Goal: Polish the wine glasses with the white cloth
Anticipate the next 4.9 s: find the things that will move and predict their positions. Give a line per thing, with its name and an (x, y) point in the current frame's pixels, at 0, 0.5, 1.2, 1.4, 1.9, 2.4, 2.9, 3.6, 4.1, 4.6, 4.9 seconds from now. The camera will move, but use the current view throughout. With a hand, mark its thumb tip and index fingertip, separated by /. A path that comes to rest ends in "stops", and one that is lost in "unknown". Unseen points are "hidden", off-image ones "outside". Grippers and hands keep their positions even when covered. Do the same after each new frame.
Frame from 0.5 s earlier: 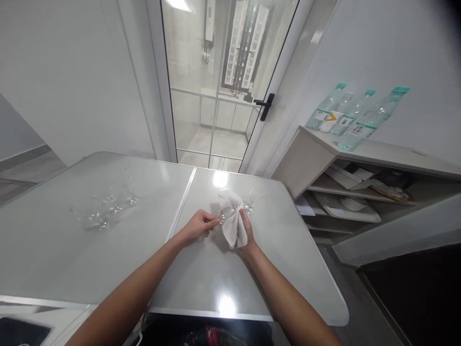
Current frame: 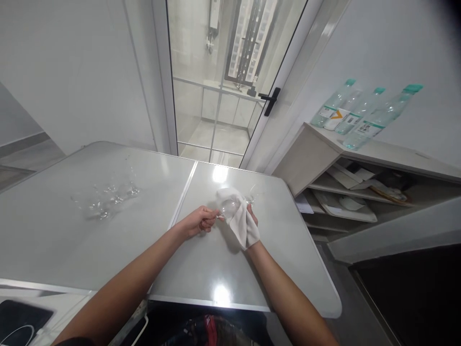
clear wine glass: (225, 210) (231, 212) (230, 210) (231, 209) (221, 210) (216, 213) (214, 213) (219, 220) (216, 215) stops
white cloth: (240, 220) (230, 222) (224, 220) (227, 224) (228, 217) (218, 232) (215, 234) (216, 236) (220, 231) (211, 240) (214, 243)
left hand: (220, 211)/(222, 221) (229, 223)/(221, 230) (225, 228)/(219, 227) (229, 223)/(222, 229) (217, 211)/(218, 203) (216, 203)/(217, 197) (212, 202)/(213, 194) (225, 227)/(220, 208) (220, 217)/(212, 200) (216, 205)/(216, 199) (210, 199)/(215, 197)
right hand: (248, 203)/(233, 207) (233, 219)/(231, 204) (227, 212)/(229, 204) (232, 213)/(228, 202) (230, 205)/(232, 203) (217, 219)/(213, 220) (214, 221)/(212, 219) (214, 216)/(217, 214) (217, 213)/(219, 212) (205, 224)/(203, 219) (212, 219)/(205, 224)

